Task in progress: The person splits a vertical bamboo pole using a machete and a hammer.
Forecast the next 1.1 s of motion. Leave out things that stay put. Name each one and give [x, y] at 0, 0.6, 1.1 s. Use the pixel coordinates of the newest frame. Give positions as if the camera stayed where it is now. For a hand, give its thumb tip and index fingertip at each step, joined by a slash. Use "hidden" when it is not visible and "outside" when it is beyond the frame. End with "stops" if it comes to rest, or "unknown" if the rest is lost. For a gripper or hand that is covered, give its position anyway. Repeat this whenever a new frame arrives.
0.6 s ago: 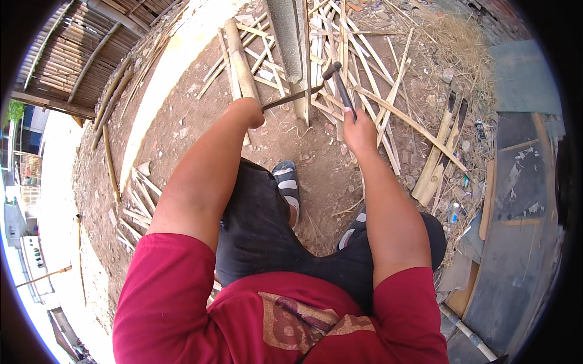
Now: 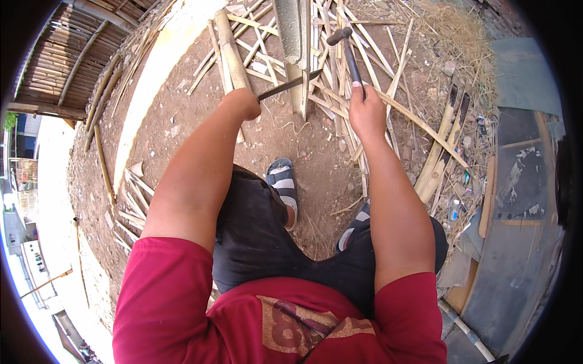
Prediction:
right hand: [355, 85]/[358, 95] [348, 78]/[351, 86] [343, 91]/[347, 98]

